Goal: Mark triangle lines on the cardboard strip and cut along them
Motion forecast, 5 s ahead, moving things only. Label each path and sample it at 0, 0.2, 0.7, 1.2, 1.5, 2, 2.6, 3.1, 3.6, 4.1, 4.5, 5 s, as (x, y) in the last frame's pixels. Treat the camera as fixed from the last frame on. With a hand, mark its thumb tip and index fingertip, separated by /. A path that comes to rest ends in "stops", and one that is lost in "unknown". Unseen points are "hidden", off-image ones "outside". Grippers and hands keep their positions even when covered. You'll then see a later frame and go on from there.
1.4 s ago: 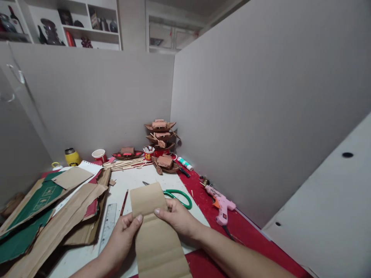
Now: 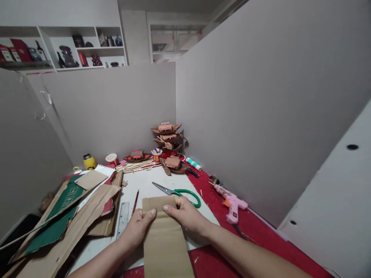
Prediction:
brown cardboard strip: (165, 239) (166, 241) (153, 214) (153, 192) (157, 214) (157, 214) (158, 214) (166, 232) (163, 232) (163, 240) (166, 244) (166, 247)
left hand: (159, 210)/(166, 219) (160, 210)/(166, 218) (146, 232)/(161, 219) (133, 191)/(134, 180) (148, 202)/(155, 202) (155, 213)/(161, 215) (159, 211)/(163, 212) (159, 218)/(168, 218) (159, 214)/(164, 206) (153, 208)/(163, 213) (158, 214)/(166, 215) (159, 213)/(165, 215)
right hand: (162, 208)/(158, 209) (161, 208)/(158, 209) (176, 187)/(168, 209) (167, 202)/(164, 206) (164, 213)/(159, 215) (166, 215)/(161, 217) (160, 213)/(159, 215) (164, 205)/(162, 212) (161, 211)/(161, 217) (163, 207)/(161, 219) (162, 208)/(160, 215) (162, 207)/(158, 211)

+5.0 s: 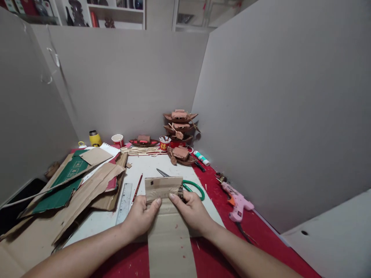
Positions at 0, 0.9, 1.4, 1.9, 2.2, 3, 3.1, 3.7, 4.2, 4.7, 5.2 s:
brown cardboard strip: (169, 230) (172, 236) (169, 224) (181, 185) (161, 211) (163, 217) (164, 219) (165, 224) (166, 224) (172, 225) (179, 227)
left hand: (165, 199)/(170, 201) (163, 194)/(166, 196) (162, 198)/(165, 200) (148, 179)/(151, 181) (148, 176)/(152, 177) (158, 187)/(161, 195) (158, 189)/(162, 195) (157, 191)/(163, 193) (154, 193)/(154, 190) unknown
right hand: (169, 193)/(163, 196) (170, 194)/(165, 196) (175, 190)/(167, 189) (196, 183)/(185, 181) (167, 233)/(157, 233) (175, 197)/(166, 190) (176, 198)/(167, 189) (176, 198)/(166, 190) (173, 184)/(174, 179) (182, 190)/(182, 183) (183, 184)/(183, 179)

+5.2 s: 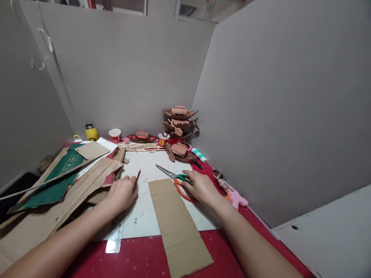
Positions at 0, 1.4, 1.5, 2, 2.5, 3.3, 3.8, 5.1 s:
green and orange scissors: (179, 179) (183, 181) (183, 181) (186, 182) (180, 177) (187, 171) (193, 169) (216, 178)
red pencil: (137, 178) (191, 187) (191, 187) (191, 189) (190, 185) (196, 179) (208, 179) (242, 199)
clear plastic ruler: (118, 223) (118, 223) (118, 223) (118, 223) (118, 223) (125, 219) (135, 211) (125, 224)
left hand: (142, 185)/(140, 179) (170, 245)/(177, 216) (171, 245)/(177, 216) (171, 241)/(179, 216) (171, 247)/(178, 218) (146, 208)/(145, 202) (147, 246)/(152, 222) (116, 234)/(117, 225)

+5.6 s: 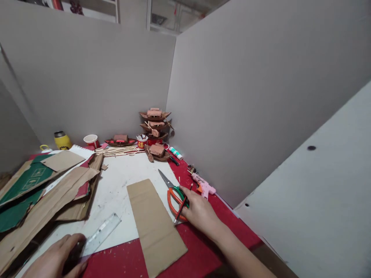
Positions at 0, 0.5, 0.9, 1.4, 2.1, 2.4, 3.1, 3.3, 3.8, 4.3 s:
brown cardboard strip: (154, 222) (154, 222) (143, 228) (132, 224) (132, 218) (140, 214) stops
red pencil: (181, 206) (177, 209) (152, 229) (149, 218) (157, 209) (157, 204) (155, 210) (155, 212) (156, 212) (156, 206)
clear plastic ruler: (99, 233) (100, 228) (101, 232) (124, 216) (118, 202) (120, 209) (123, 200) (123, 203) (121, 200) (120, 194)
right hand: (180, 204)/(175, 190) (173, 202)/(170, 185) (150, 227)/(144, 202) (144, 215)/(136, 200) (150, 206)/(147, 188) (149, 199)/(147, 183) (151, 206)/(146, 190) (152, 208)/(146, 192) (153, 208)/(146, 194) (151, 200)/(146, 189)

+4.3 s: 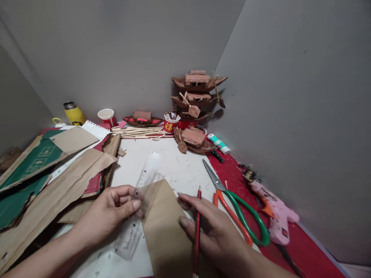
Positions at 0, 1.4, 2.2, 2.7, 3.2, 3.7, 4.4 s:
red pencil: (197, 232) (237, 201) (214, 233) (208, 234) (204, 226) stops
clear plastic ruler: (139, 204) (173, 193) (160, 177) (163, 176) (163, 175) (165, 177) (168, 177)
left hand: (146, 201)/(142, 207) (145, 200)/(145, 205) (138, 183)/(140, 180) (138, 183)/(139, 181) (139, 182)/(137, 179) (142, 182)/(139, 181) (137, 183)/(139, 184)
right hand: (186, 217)/(178, 197) (208, 175)/(205, 170) (188, 216)/(182, 202) (189, 227)/(180, 211) (186, 225)/(179, 215) (190, 227)/(180, 210) (189, 224)/(181, 210)

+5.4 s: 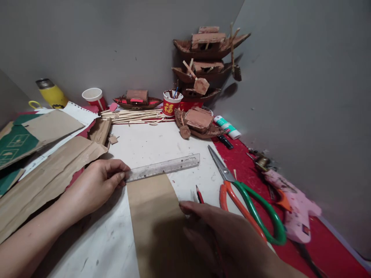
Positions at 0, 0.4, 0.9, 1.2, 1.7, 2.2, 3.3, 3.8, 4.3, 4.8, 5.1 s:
red pencil: (211, 228) (215, 225) (191, 190) (183, 186) (202, 174) (216, 171) (185, 188) stops
clear plastic ruler: (162, 168) (161, 169) (155, 171) (152, 170) (154, 169) (158, 173) stops
left hand: (125, 175)/(130, 178) (125, 176)/(131, 179) (121, 178)/(130, 183) (123, 178)/(130, 182) (126, 180)/(129, 182) (131, 181)/(131, 185) stops
right hand: (188, 231)/(178, 210) (190, 213)/(180, 197) (150, 183)/(151, 182) (147, 184)/(153, 183) (167, 168)/(170, 170) (174, 164)/(177, 164) (153, 186)/(153, 190) stops

